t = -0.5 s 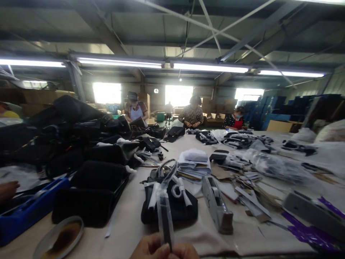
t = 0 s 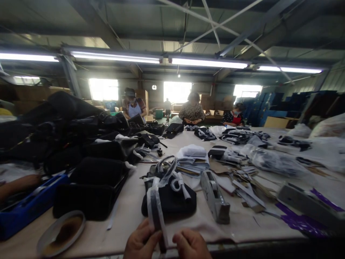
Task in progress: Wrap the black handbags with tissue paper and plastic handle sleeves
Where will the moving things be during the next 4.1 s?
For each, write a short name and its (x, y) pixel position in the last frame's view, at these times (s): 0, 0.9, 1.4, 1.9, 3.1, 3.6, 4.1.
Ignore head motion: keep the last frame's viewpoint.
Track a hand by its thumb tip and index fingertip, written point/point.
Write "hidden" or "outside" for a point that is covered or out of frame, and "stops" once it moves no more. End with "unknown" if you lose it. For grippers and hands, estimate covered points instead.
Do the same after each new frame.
black bag strap in clear plastic sleeve: (156, 209) (163, 220) (158, 219) (153, 218) hidden hidden (163, 212)
left hand: (165, 228)/(166, 231) (165, 249)/outside unknown
right hand: (172, 238)/(170, 253) (162, 252)/outside unknown

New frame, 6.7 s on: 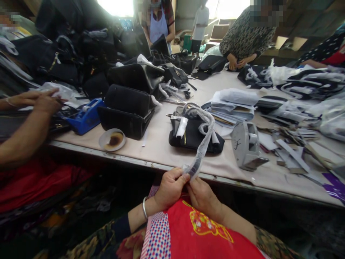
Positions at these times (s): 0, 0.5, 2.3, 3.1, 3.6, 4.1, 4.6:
black bag strap in clear plastic sleeve: (197, 160) (195, 171) (189, 147) (188, 146) (192, 133) (186, 115) (190, 101)
left hand: (190, 175)/(189, 182) (190, 193)/(187, 199) (196, 161)/(193, 168) (187, 163)/(186, 168) (194, 138)/(189, 150) unknown
right hand: (188, 186)/(180, 179) (197, 182)/(200, 191) (189, 173)/(188, 170) (190, 153)/(193, 158) (190, 146)/(186, 148) (188, 117)/(190, 131) (193, 99)/(197, 109)

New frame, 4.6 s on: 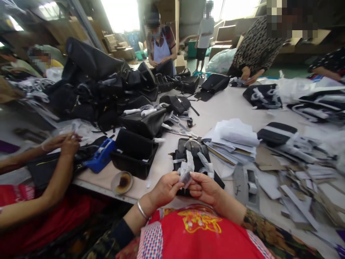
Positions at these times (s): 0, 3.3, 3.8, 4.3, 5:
black bag strap in clear plastic sleeve: (187, 171) (186, 154) (190, 158) (191, 159) (193, 167)
left hand: (183, 183)/(181, 191) (186, 155)/(187, 164) (191, 163)/(191, 170) unknown
right hand: (189, 174)/(193, 180) (194, 157)/(189, 150) (191, 158)/(196, 165) (189, 161)/(196, 165) (191, 167)/(197, 172)

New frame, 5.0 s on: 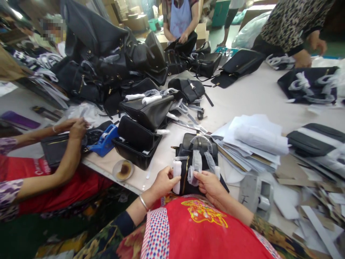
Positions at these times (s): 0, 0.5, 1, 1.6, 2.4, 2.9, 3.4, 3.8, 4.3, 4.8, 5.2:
black bag strap in clear plastic sleeve: (195, 171) (192, 162) (191, 161) (191, 161) (193, 160) (191, 161) (189, 166) (193, 156) (196, 160) (196, 159) (194, 158)
small white tissue paper roll: (177, 175) (189, 173) (188, 171) (190, 170) (191, 169) (192, 170) (189, 172) (188, 176) (192, 170) (192, 168) (190, 167)
left hand: (180, 177)/(175, 177) (188, 179)/(185, 177) (187, 175)/(187, 177) (191, 178)/(187, 179) (195, 174)/(195, 175) (195, 174)/(191, 180) (193, 175)/(192, 177) (193, 179)/(193, 178) (196, 174)/(188, 181) (195, 175)/(188, 181) (193, 172)/(187, 179)
right hand: (192, 171)/(199, 176) (190, 174)/(190, 177) (189, 176)/(189, 178) (189, 170)/(190, 176) (190, 171)/(188, 173) (192, 171)/(192, 179) (197, 178)/(188, 166) (190, 177)/(189, 175) (244, 163)/(236, 159) (295, 179)/(290, 176) outside/(337, 153)

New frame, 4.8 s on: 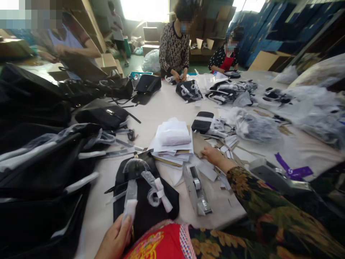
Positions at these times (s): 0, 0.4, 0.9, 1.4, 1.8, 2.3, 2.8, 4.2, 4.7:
black bag strap in clear plastic sleeve: (131, 194) (128, 195) (122, 199) (123, 197) (122, 197) (121, 195) (123, 194) (122, 203) (119, 206)
small white tissue paper roll: (129, 210) (126, 211) (121, 214) (122, 213) (120, 213) (117, 212) (120, 210) (130, 208) (125, 214)
long white and brown paper strip: hidden (186, 156) (147, 211) (152, 206) (148, 216) (141, 220) (136, 214) (132, 209) (137, 224)
left hand: (133, 217)/(131, 229) (128, 216)/(129, 227) (122, 219)/(125, 228) (122, 218)/(126, 227) (120, 218)/(125, 225) (115, 216)/(124, 223) (117, 217)/(126, 222) (127, 221)/(131, 217) (124, 219)/(129, 219)
right hand: (204, 155)/(202, 155) (199, 139)/(195, 138) (137, 200)/(142, 193) (143, 191)/(146, 190) (136, 214)/(134, 198) (133, 222)/(136, 221) (136, 213)/(137, 221) (123, 216)/(121, 208) (124, 219)/(125, 213)

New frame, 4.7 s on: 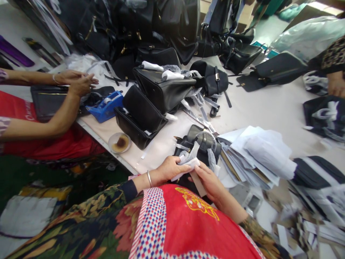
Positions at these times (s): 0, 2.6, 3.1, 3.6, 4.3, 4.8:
black bag strap in clear plastic sleeve: (190, 155) (196, 148) (195, 147) (183, 158) stops
long white and brown paper strip: (196, 180) (178, 155) (176, 155) (178, 158) (183, 164) (183, 165)
right hand: (193, 169)/(190, 163) (186, 171)/(183, 160) (182, 164)/(185, 160) (183, 169)/(182, 161) (184, 159)/(182, 159) (183, 162)/(188, 169)

